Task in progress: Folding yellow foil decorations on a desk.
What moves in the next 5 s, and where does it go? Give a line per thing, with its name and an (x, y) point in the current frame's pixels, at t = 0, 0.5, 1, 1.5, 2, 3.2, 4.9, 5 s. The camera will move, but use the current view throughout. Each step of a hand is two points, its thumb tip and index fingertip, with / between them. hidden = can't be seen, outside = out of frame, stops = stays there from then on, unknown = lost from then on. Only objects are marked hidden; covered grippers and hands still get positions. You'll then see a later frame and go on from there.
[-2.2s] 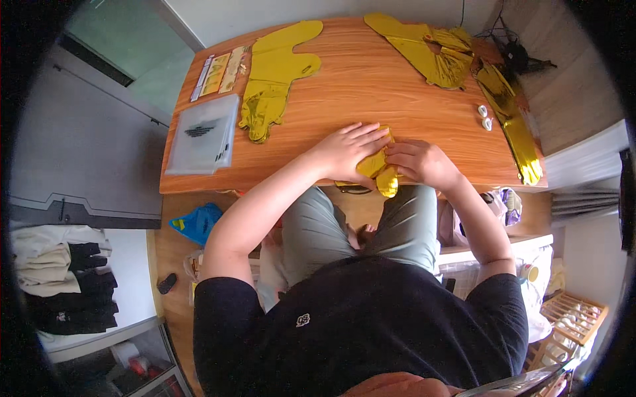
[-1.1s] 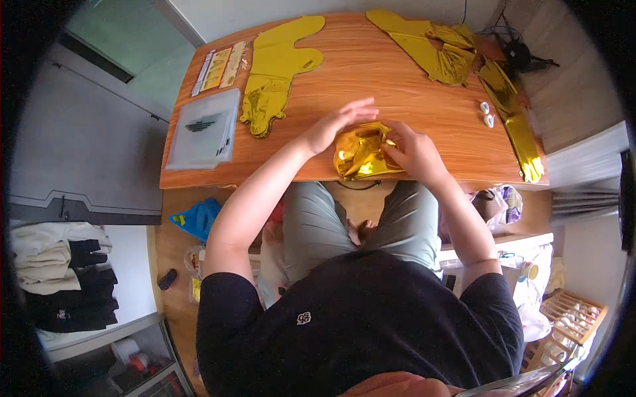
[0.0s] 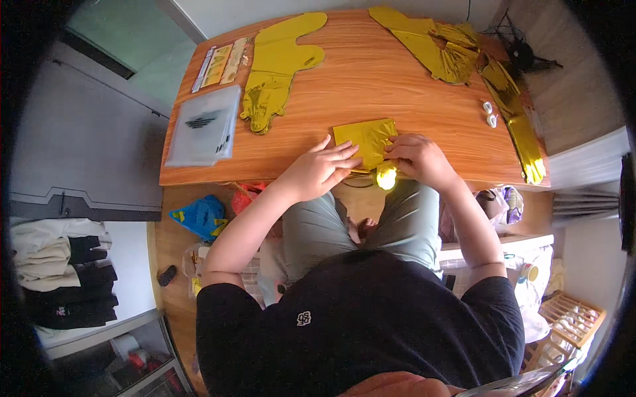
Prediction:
folded gold foil balloon: (366, 147) (371, 153) (372, 154) (371, 152) (367, 152) (373, 169) (380, 159) (379, 159)
left hand: (348, 176)/(358, 159) (360, 155)/(367, 131) (362, 168)/(369, 132) (364, 173)/(370, 132) (349, 151)/(362, 117) (372, 153)/(386, 128) unknown
right hand: (398, 161)/(392, 154) (401, 163)/(392, 154) (398, 176)/(388, 158) (398, 177)/(382, 162) (379, 147)/(382, 133) (387, 162)/(380, 146) (401, 184)/(391, 171) (401, 181)/(390, 167)

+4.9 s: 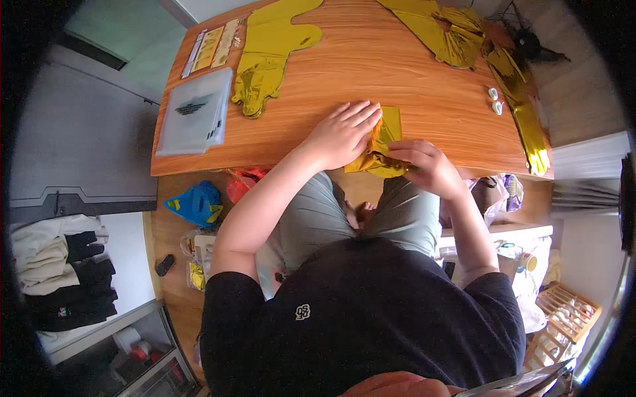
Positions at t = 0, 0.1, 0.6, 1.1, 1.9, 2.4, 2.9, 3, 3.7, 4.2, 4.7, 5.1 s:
folded gold foil balloon: (382, 144) (381, 144) (380, 136) (371, 134) (369, 131) (369, 132) (369, 127) (369, 126) (375, 127) (373, 128) (374, 127) (385, 121)
right hand: (403, 170)/(393, 156) (403, 167)/(393, 153) (393, 149)/(391, 141) (384, 132)/(383, 127) (382, 130)/(382, 124) (376, 125)/(376, 119) (378, 125)/(378, 109) (380, 126)/(380, 109) (388, 156)/(382, 142) (387, 156)/(378, 142) (388, 155)/(377, 141) (377, 148)/(376, 138)

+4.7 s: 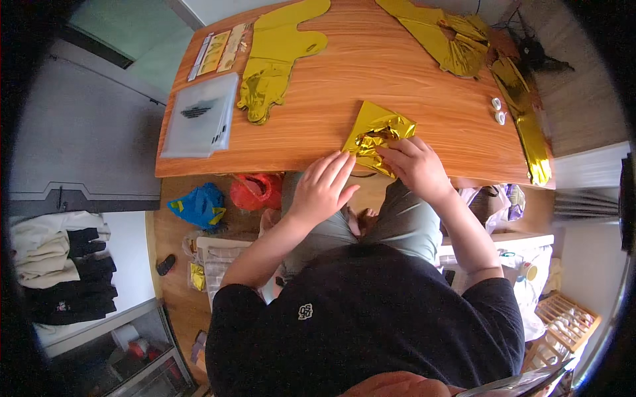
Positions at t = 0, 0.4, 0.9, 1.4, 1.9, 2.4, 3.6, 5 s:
folded gold foil balloon: (378, 136) (389, 130) (390, 130) (387, 129) (389, 133) (382, 125) (379, 127) (388, 136)
left hand: (356, 185)/(353, 158) (369, 142)/(379, 117) (370, 148)/(387, 117) (374, 140)/(387, 114) (385, 127)/(392, 103) (373, 95)/(369, 116) (379, 105)/(381, 100) (377, 137)/(396, 110)
right hand: (390, 164)/(380, 150) (380, 157)/(379, 147) (388, 156)/(385, 145) (392, 152)/(385, 136) (411, 125)/(417, 111) (406, 126)/(402, 110) (385, 108)/(397, 100) (416, 147)/(414, 136)

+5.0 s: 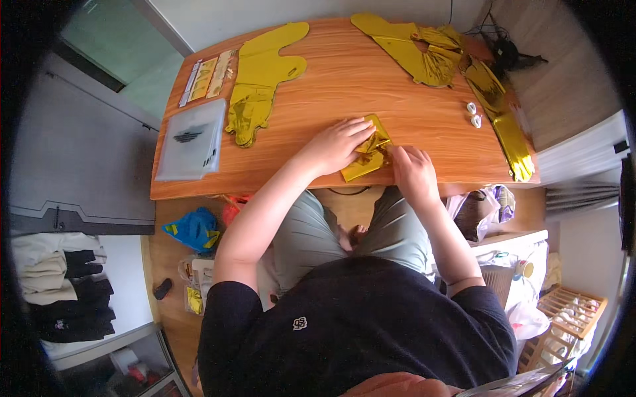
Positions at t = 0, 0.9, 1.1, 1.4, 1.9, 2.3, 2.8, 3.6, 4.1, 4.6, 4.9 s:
left hand: (358, 152)/(374, 125) (359, 157)/(375, 128) (358, 157)/(375, 128) (358, 158)/(377, 127) (359, 159)/(377, 128) (361, 159)/(377, 128) (365, 158)/(376, 130) (327, 138)/(316, 125) (343, 131)/(326, 112) (343, 123)/(329, 106) (344, 124)/(334, 108)
right hand: (395, 158)/(392, 148) (408, 166)/(410, 160) (405, 165)/(408, 160) (406, 165)/(410, 160) (404, 168)/(399, 159) (400, 177)/(391, 160) (395, 153)/(392, 140) (383, 158)/(368, 141) (383, 150)/(372, 136) (378, 150)/(371, 133) (369, 149)/(364, 129)

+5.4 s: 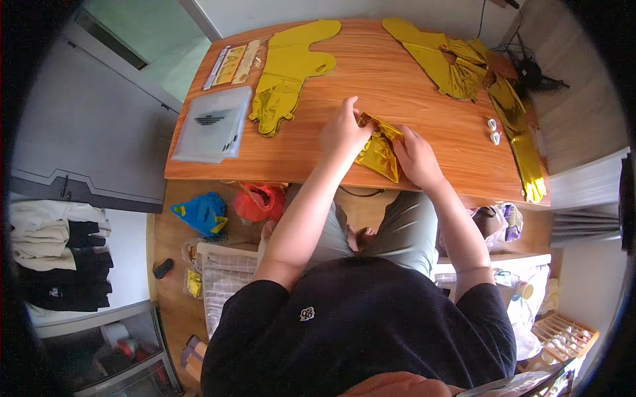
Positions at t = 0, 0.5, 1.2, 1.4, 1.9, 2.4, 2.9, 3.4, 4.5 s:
left hand: (373, 122)/(354, 101) (374, 120)/(357, 104) (376, 146)/(382, 118) (360, 139)/(356, 108) (354, 150)/(343, 141) (353, 153)/(348, 140) (348, 154)/(345, 140) (362, 134)/(351, 113) (372, 145)/(375, 118)
right hand: (395, 140)/(396, 133) (397, 139)/(397, 131) (392, 144)/(391, 128) (385, 155)/(382, 131) (388, 153)/(383, 134) (390, 151)/(386, 137) (389, 153)/(384, 137) (391, 151)/(385, 135) (392, 148)/(388, 132)

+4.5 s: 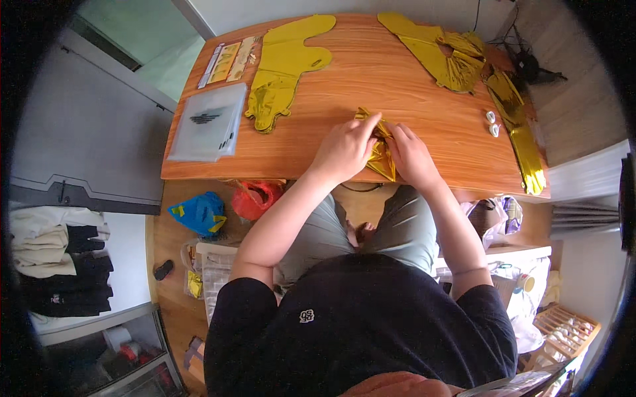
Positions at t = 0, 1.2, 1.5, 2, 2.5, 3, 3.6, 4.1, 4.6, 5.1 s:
folded gold foil balloon: (380, 147) (373, 151) (371, 150) (371, 153) (370, 153) (370, 152) (370, 137) (376, 140) (376, 147) (376, 147)
left hand: (370, 139)/(373, 111) (347, 150)/(341, 145) (346, 163)/(342, 150) (347, 190)/(346, 161) (350, 194)/(347, 160) (355, 191)/(345, 158) (359, 193)/(349, 164) (353, 189)/(351, 164) (249, 64)/(239, 61) (251, 64)/(252, 61)
right hand: (390, 142)/(387, 126) (367, 138)/(358, 128) (359, 142)/(350, 133) (355, 145)/(352, 138) (358, 147)/(352, 142) (363, 150)/(354, 146) (358, 176)/(353, 153) (365, 184)/(356, 157) (365, 187)/(361, 164) (366, 190)/(359, 167)

